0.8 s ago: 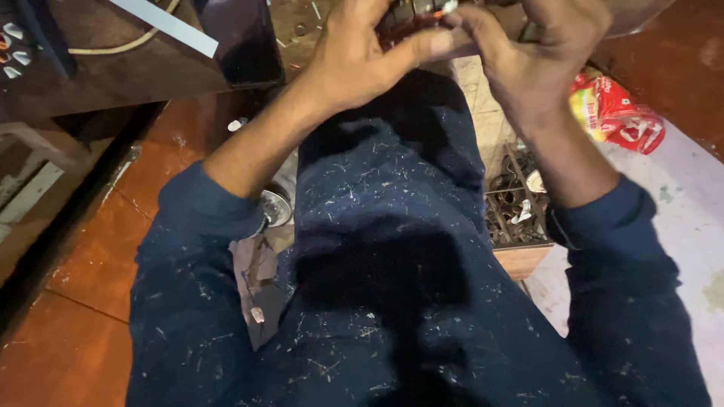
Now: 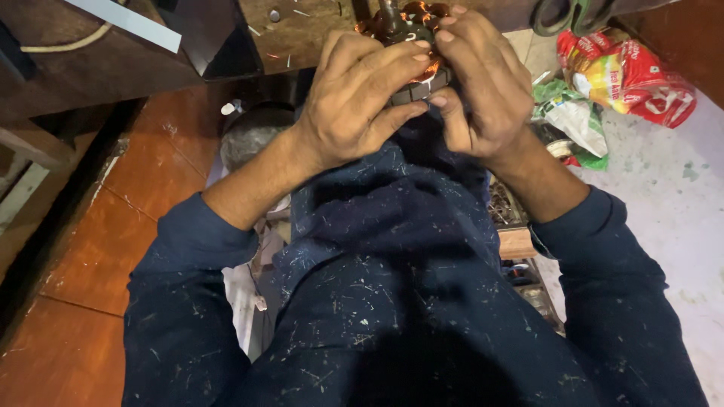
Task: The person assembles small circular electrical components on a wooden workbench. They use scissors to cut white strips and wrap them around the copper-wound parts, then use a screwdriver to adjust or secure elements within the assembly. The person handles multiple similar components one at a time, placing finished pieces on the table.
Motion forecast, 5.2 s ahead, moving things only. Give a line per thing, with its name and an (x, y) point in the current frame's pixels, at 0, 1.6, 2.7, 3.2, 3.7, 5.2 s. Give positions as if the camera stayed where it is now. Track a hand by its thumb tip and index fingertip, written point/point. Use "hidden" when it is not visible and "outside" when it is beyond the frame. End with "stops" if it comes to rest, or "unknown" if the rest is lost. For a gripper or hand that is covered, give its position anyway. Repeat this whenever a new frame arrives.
copper-wound circular stator: (409, 54) (413, 17) (396, 2) outside outside (394, 2)
yellow-handled screwdriver: hidden hidden (514, 20) (496, 31) hidden hidden
left hand: (420, 111)/(419, 60) (414, 42)/outside (405, 21)/outside (391, 14)/outside (388, 13)/outside (402, 25)/outside
right hand: (431, 86)/(446, 35) outside (454, 14)/outside (446, 9)/outside unknown

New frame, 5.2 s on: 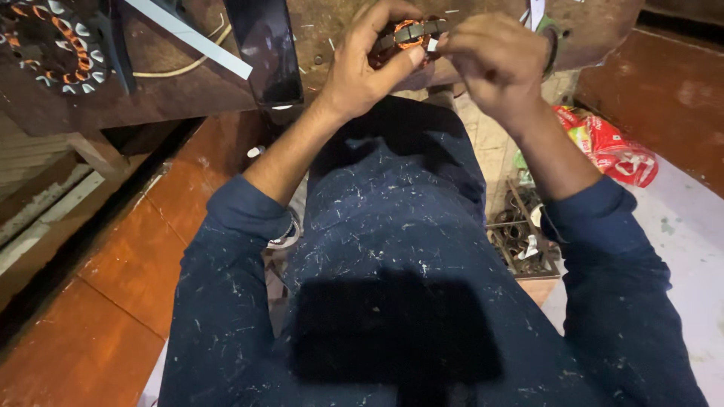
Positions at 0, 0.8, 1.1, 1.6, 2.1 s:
copper-wound circular stator: (409, 38) (403, 44) (410, 42) (403, 42) (416, 82)
small white insulation strip: (433, 45) (421, 44) (425, 41) (424, 32) (424, 98)
left hand: (414, 54)/(413, 20) (413, 51)/(412, 24) (417, 50)/(416, 20) (415, 52)/(420, 16) (420, 104)/(413, 69)
right hand: (454, 53)/(447, 45) (437, 52)/(429, 48) (438, 51)/(429, 46) (444, 46)/(436, 35) (429, 97)/(440, 64)

